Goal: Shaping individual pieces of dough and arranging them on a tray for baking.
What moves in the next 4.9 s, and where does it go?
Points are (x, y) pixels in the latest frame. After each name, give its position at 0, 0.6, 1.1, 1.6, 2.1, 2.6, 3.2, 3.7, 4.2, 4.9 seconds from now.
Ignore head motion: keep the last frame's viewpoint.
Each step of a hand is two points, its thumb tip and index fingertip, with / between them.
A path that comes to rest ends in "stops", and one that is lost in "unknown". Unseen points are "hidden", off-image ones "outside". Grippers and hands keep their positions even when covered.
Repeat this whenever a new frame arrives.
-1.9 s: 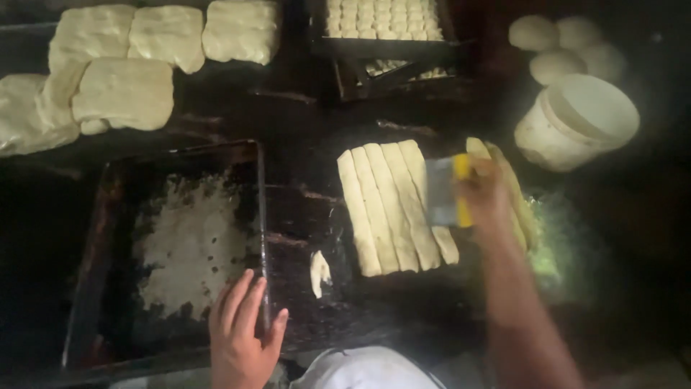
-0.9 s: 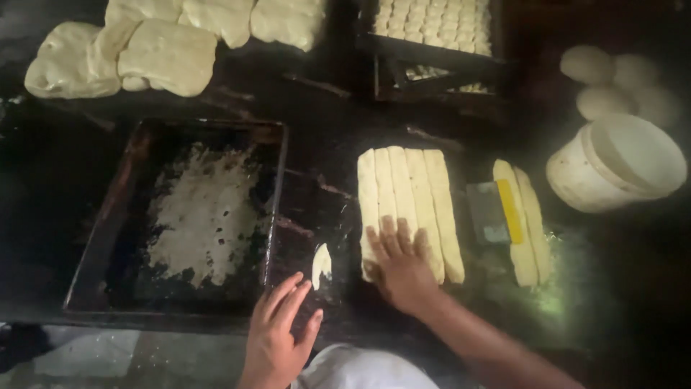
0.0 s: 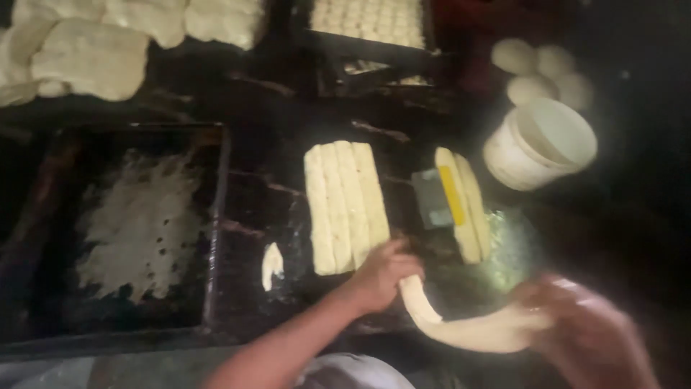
long dough strip: (470, 333) (455, 294) (454, 299) (458, 302) (445, 300) (432, 301) (421, 304) stops
left hand: (400, 272)/(418, 263) (380, 300)/(376, 305) (383, 312)/(377, 311) (393, 303)/(389, 318) (392, 307)/(394, 319) (372, 311)/(379, 303) (347, 308)/(342, 283) (293, 298)/(294, 268) (294, 307)/(297, 278) (313, 313)/(312, 292)
right hand: (536, 330)/(529, 307) outside (526, 294)/(530, 293) (532, 317)/(542, 280) (470, 314)/(480, 290) (440, 319)/(447, 297) (390, 343)/(411, 307) (352, 358)/(373, 309) (320, 358)/(341, 306) (405, 287)/(402, 267)

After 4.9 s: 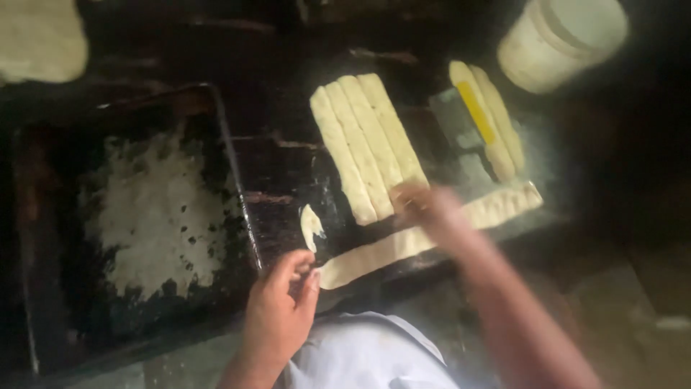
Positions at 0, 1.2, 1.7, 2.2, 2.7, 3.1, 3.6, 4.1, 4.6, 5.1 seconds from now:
dough scraper with yellow handle: (462, 117) (403, 265) (414, 220) (460, 206) (599, 173) (527, 158) (381, 137) stops
small square dough piece: hidden hidden (330, 270) (330, 270) (330, 270) (343, 271) (391, 276) (278, 254) (311, 198) (331, 218)
left hand: (315, 274)/(308, 254) (321, 275)/(314, 253) (318, 276)/(311, 254) (311, 276)/(304, 259) (316, 275)/(306, 260) (335, 276)/(319, 259) (381, 274)/(373, 259) (285, 262)/(288, 247) (312, 194)/(309, 191) (338, 229)/(333, 204)
right hand: (400, 215)/(393, 196) (399, 256)/(412, 224) (415, 234)/(423, 226) (462, 209)/(468, 185) (596, 152)/(606, 143) (539, 130)/(555, 106) (400, 275)/(384, 262) (343, 265)/(326, 247) (315, 258)/(302, 247) (352, 209)/(358, 183)

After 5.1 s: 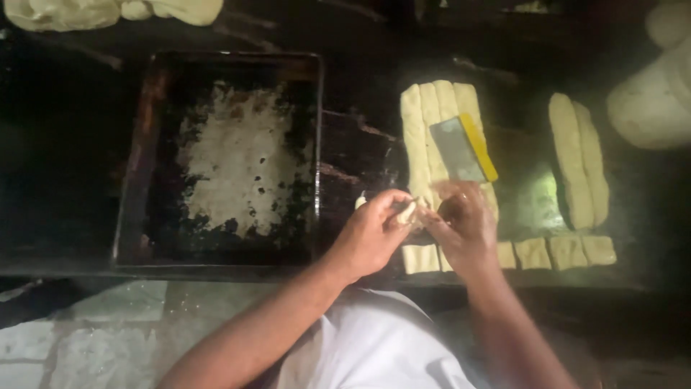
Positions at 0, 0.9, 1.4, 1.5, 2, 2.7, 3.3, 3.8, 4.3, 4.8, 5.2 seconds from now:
small square dough piece: (408, 212) (436, 241) (398, 231) (392, 230) (395, 242) (417, 246) (399, 252) (369, 264) (299, 261) (292, 264) (295, 264)
left hand: (413, 223)/(415, 200) (435, 245)/(439, 246) (395, 249)/(384, 252) (387, 248)/(378, 251) (388, 257)/(384, 251) (416, 265)/(409, 238) (394, 244)/(398, 236) (303, 247)/(299, 207) (267, 241)/(264, 217) (300, 265)/(305, 256) (307, 259)/(303, 244)
right hand: (426, 212)/(439, 190) (441, 226)/(435, 221) (475, 330)/(475, 325) (490, 323)/(498, 314) (517, 285)/(547, 242) (426, 238)/(426, 227) (417, 256)/(412, 248) (389, 255)/(384, 244) (317, 272)/(320, 256) (408, 251)/(406, 235) (439, 264)/(442, 253)

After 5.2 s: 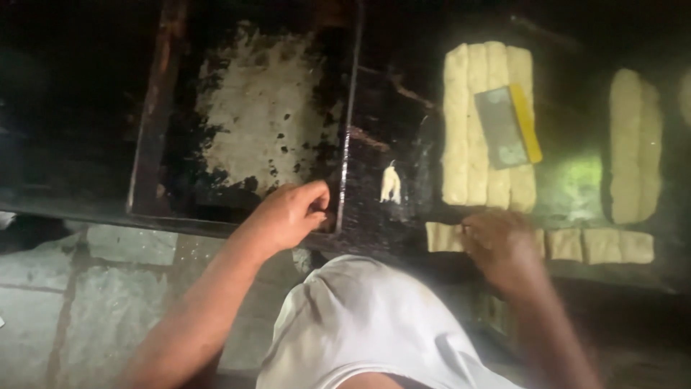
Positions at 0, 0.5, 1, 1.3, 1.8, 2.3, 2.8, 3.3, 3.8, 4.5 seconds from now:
small square dough piece: (444, 237) (390, 211) (352, 169) (403, 202) (411, 208) (446, 224) (423, 195) (402, 216) (363, 217) (313, 225)
thin dough scrap: (390, 184) (390, 184) (387, 226) hidden hidden hidden hidden hidden hidden hidden
left hand: (326, 218)/(322, 201) (394, 223)/(398, 216) (341, 175)/(349, 162) (407, 223)/(409, 199) (414, 202)/(416, 186) (453, 242)/(442, 185) (429, 202)/(431, 183) (375, 207)/(376, 161) (251, 189)/(248, 171) (307, 224)/(309, 223)
right hand: (464, 234)/(468, 223) (426, 188)/(420, 176) (402, 229)/(401, 220) (409, 207)/(411, 181) (429, 234)/(435, 225) (453, 211)/(450, 202) (442, 228)/(451, 231) (407, 217)/(409, 210) (366, 216)/(368, 202) (462, 201)/(459, 188)

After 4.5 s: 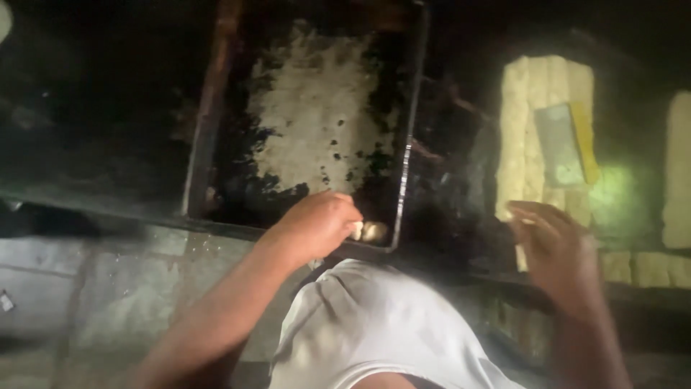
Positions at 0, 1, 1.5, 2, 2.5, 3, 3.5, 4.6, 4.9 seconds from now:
small square dough piece: (524, 258) (486, 238) (541, 252) (536, 254) (517, 245) (490, 237) (510, 248) (479, 228) (489, 236)
left hand: (352, 229)/(353, 228) (489, 245)/(490, 237) (541, 261)/(541, 249) (534, 258)/(537, 242) (537, 262)/(531, 252) (493, 226)/(495, 220) (510, 258)/(507, 227) (482, 220)/(480, 216) (479, 234)/(472, 233)
right hand: (510, 222)/(507, 209) outside unknown

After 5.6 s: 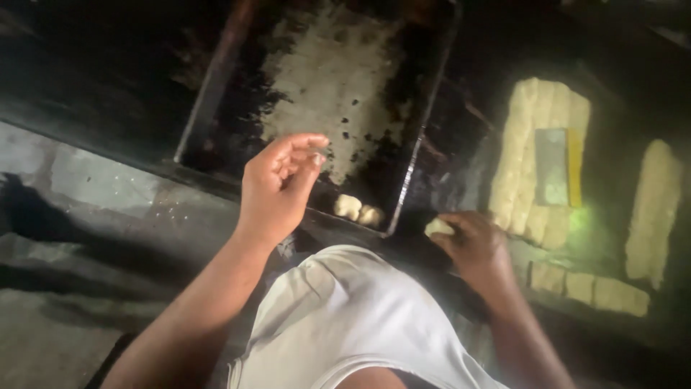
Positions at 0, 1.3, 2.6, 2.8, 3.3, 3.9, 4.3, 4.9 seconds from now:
small square dough piece: (438, 228) hidden (329, 186) stops
small square dough piece: (547, 279) (547, 279) (477, 246) (465, 240) (449, 237) (477, 249) (481, 232) (442, 236)
left hand: (325, 162)/(328, 145) (419, 188)/(421, 167) (504, 247)/(508, 239) (497, 257)/(500, 249) (471, 218)/(480, 222) (510, 266)/(506, 238) (516, 248)/(524, 231) (465, 226)/(449, 171)
right hand: (437, 238)/(445, 217) (597, 283)/(607, 269) (559, 299)/(559, 284) (510, 240)/(517, 229) (464, 248)/(478, 232) (504, 240)/(509, 236) (508, 268)/(517, 266) (467, 236)/(464, 227)

